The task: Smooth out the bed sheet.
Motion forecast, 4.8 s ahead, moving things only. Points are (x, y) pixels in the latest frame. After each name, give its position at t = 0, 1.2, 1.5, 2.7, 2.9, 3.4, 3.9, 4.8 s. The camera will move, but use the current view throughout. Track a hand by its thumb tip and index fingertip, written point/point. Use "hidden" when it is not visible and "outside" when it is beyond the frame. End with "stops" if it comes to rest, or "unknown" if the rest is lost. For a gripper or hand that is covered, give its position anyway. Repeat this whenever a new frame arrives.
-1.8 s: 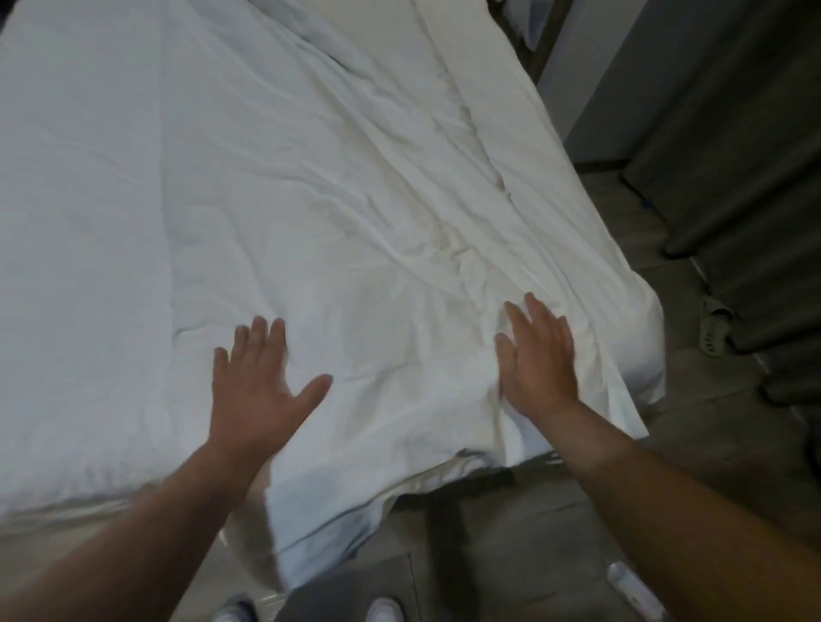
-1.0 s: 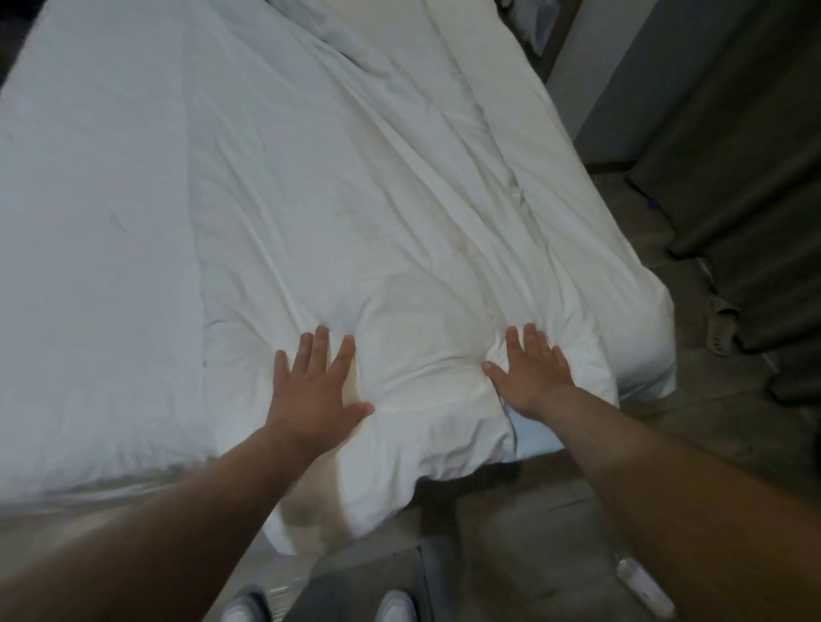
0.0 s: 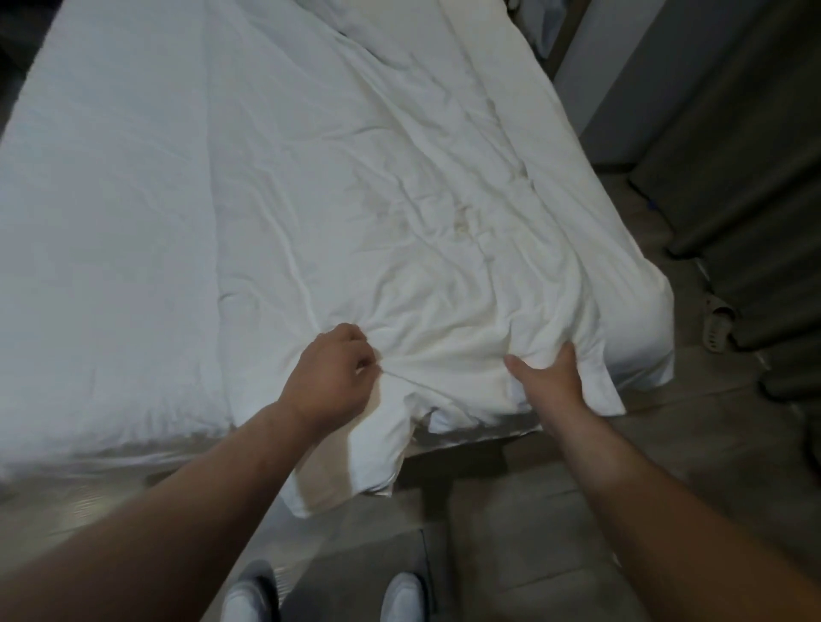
white duvet: (391, 212) (308, 179) (291, 180) (365, 191) (362, 189) (364, 183) (366, 178) (373, 175)
left hand: (375, 366)/(371, 372) outside outside (304, 324)/(267, 335) (267, 313)/(259, 324) (262, 318)/(266, 308) (266, 265)/(215, 276) (358, 343)/(325, 290)
right hand: (510, 357)/(554, 346) (225, 352)/(253, 302) (217, 362)/(226, 333) (511, 307)/(517, 310) (506, 302)/(508, 306) (546, 272)/(544, 275) (560, 252)/(560, 265) (491, 310)/(515, 285)

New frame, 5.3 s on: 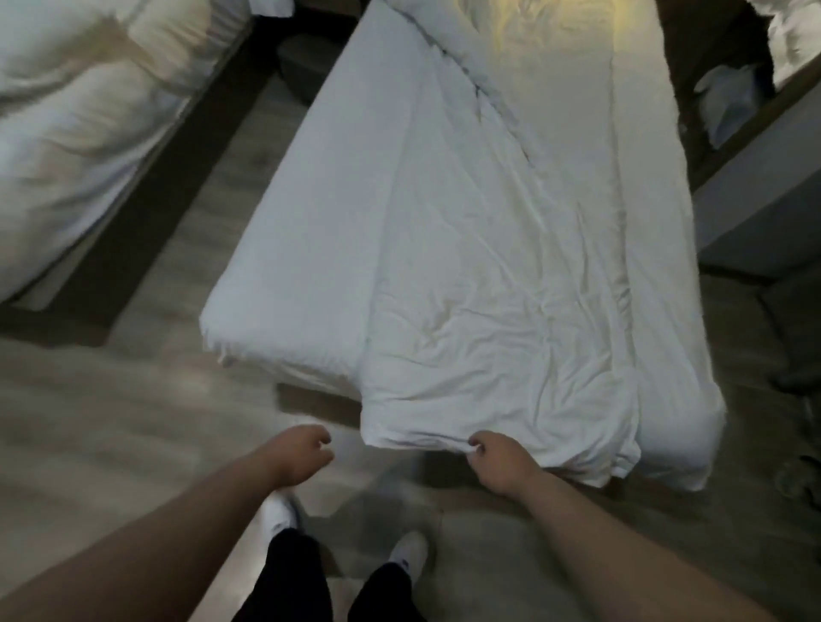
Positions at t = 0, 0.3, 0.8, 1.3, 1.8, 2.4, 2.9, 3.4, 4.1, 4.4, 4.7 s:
white duvet: (513, 205) (513, 205) (513, 205) (513, 205) (513, 205) (513, 205) (513, 205) (513, 205) (513, 205) (513, 205) (492, 43)
left hand: (331, 449)/(327, 438) (180, 497)/(185, 486) outside outside outside outside (125, 17)/(124, 21) outside outside outside (433, 30)/(456, 26)
right hand: (470, 454)/(468, 446) (372, 462)/(375, 453) (194, 391)/(206, 388) (123, 290)/(140, 288) (124, 186)/(139, 192) (131, 111)/(142, 120) (229, 78)/(237, 88) (294, 41)/(304, 55) (353, 9)/(363, 26) (402, 29)/(412, 45) (464, 75)/(481, 81)

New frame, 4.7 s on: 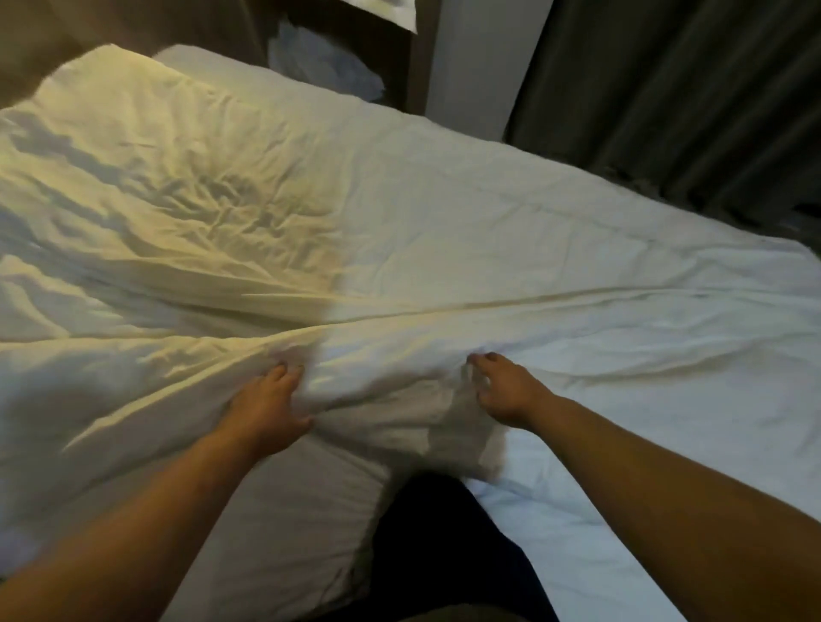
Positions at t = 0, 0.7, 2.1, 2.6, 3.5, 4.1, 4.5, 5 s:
white duvet: (410, 314) (399, 292) (490, 321) (467, 315) (300, 277) (231, 265) (234, 253) (248, 259)
left hand: (315, 418)/(296, 364) (283, 279)/(262, 288) (441, 196)/(426, 193) (468, 211)/(456, 190) (187, 278)/(168, 251) outside (31, 135)/(10, 121) (128, 161)/(108, 150)
right hand: (480, 382)/(472, 352) (484, 278)/(493, 275) (620, 272)/(636, 289) (538, 242)/(550, 233) (257, 244)/(243, 191) (172, 176)/(183, 181) (196, 195)/(224, 156) (225, 208)/(247, 179)

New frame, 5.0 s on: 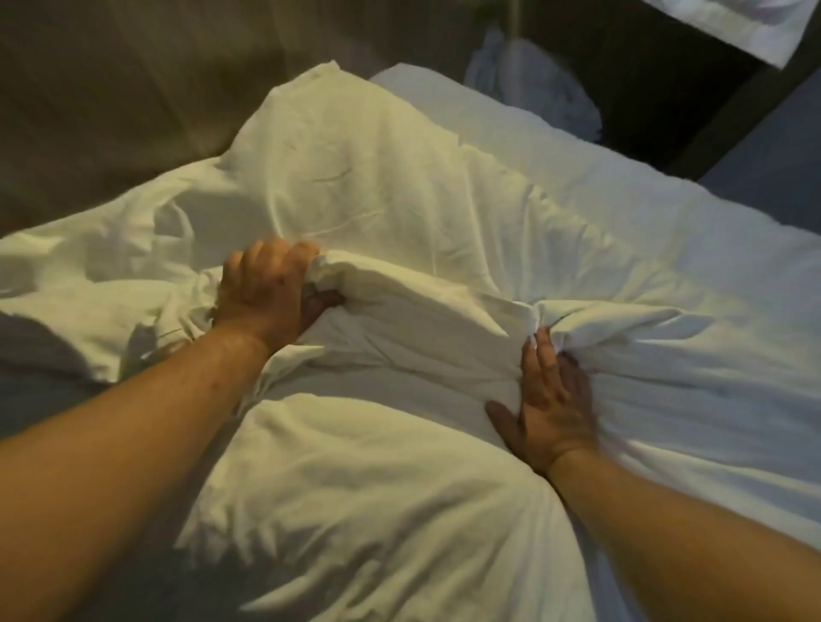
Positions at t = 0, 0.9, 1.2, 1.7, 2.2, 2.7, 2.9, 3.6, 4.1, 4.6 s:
white duvet: (436, 398) (417, 373) (384, 367) (413, 312) (417, 308) (430, 303) (422, 308) (379, 317) (340, 307) (335, 305)
left hand: (345, 296)/(310, 262) (274, 271)/(261, 216) (118, 392)/(108, 312) outside (213, 110)/(207, 101) (371, 192)/(337, 131) (365, 217)/(327, 162) (230, 257)/(193, 214) (214, 289)/(135, 261) (225, 281)/(152, 251)
right hand: (490, 397)/(528, 337) (503, 378)/(524, 334) (504, 254)/(504, 285) (601, 144)/(596, 158) (558, 202)/(554, 211) (498, 215)/(527, 171) (478, 230)/(507, 188) (472, 229)/(501, 195) (309, 155)/(324, 109) (324, 155)/(337, 127)

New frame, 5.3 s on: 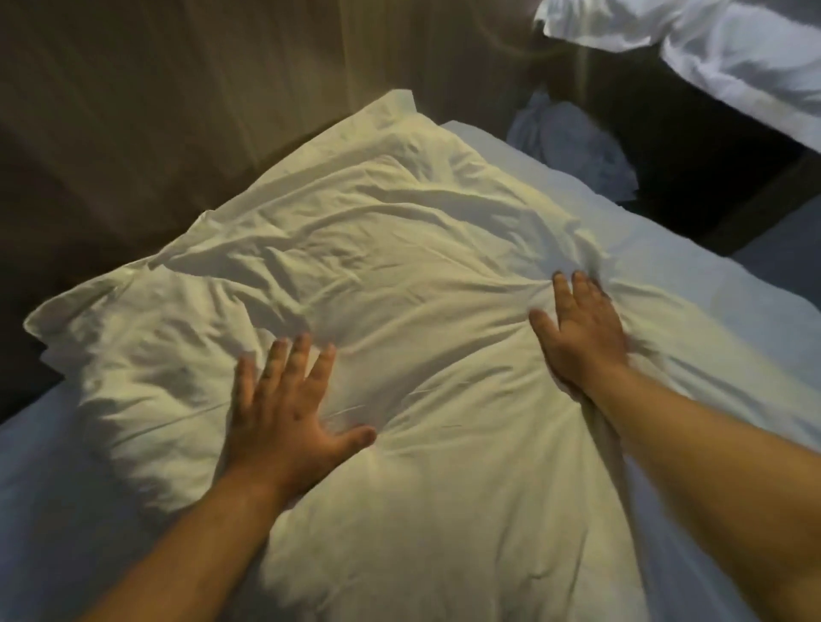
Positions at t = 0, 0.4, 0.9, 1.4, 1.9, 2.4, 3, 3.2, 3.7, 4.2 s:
white duvet: (436, 410) (462, 440) (505, 458) (545, 473) (608, 536) outside outside outside outside outside
left hand: (373, 427)/(329, 350) (379, 403)/(328, 336) (465, 493)/(428, 414) (454, 475)/(428, 403) (462, 457)/(427, 425) (794, 399)/(777, 374) (764, 447)/(717, 383) outside outside outside
right hand: (535, 310)/(559, 277) (541, 354)/(558, 326) (552, 487)/(588, 435) (546, 478)/(586, 424) outside outside outside outside outside outside

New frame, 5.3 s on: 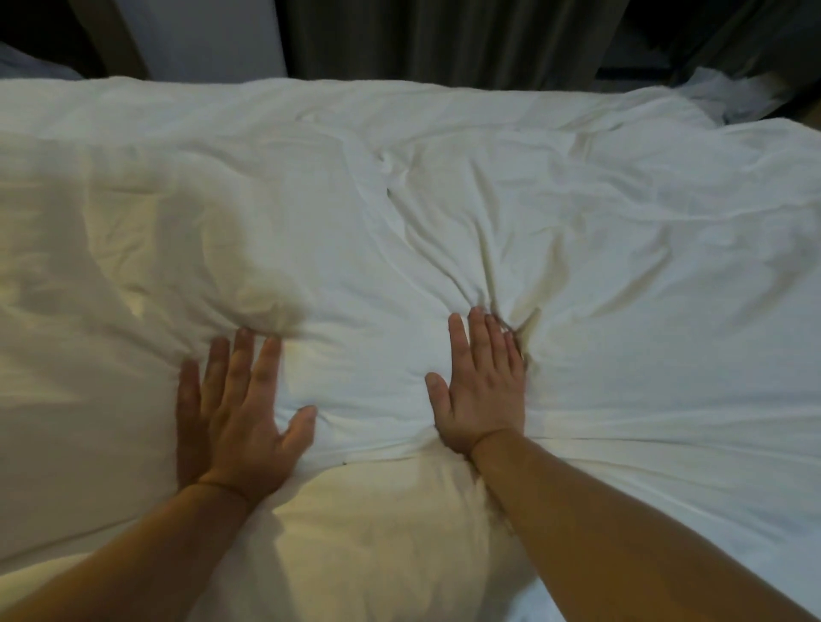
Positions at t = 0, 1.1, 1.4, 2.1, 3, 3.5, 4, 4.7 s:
white duvet: (385, 359) (523, 366) (574, 380) (603, 359) (581, 257) (610, 245) (617, 243) (635, 276)
left hand: (305, 407)/(269, 336) (502, 457)/(449, 398) (558, 479)/(485, 421) (576, 353)/(509, 298) (607, 187)/(569, 140) (561, 220)/(533, 182) (568, 213)/(536, 165) (574, 211)/(535, 175)
right hand: (432, 371)/(459, 320) (592, 362)/(590, 309) (661, 409)/(641, 347) (688, 361)/(671, 321) (661, 187)/(671, 147) (666, 161)/(671, 140) (718, 102)/(731, 110) (742, 253)/(753, 230)

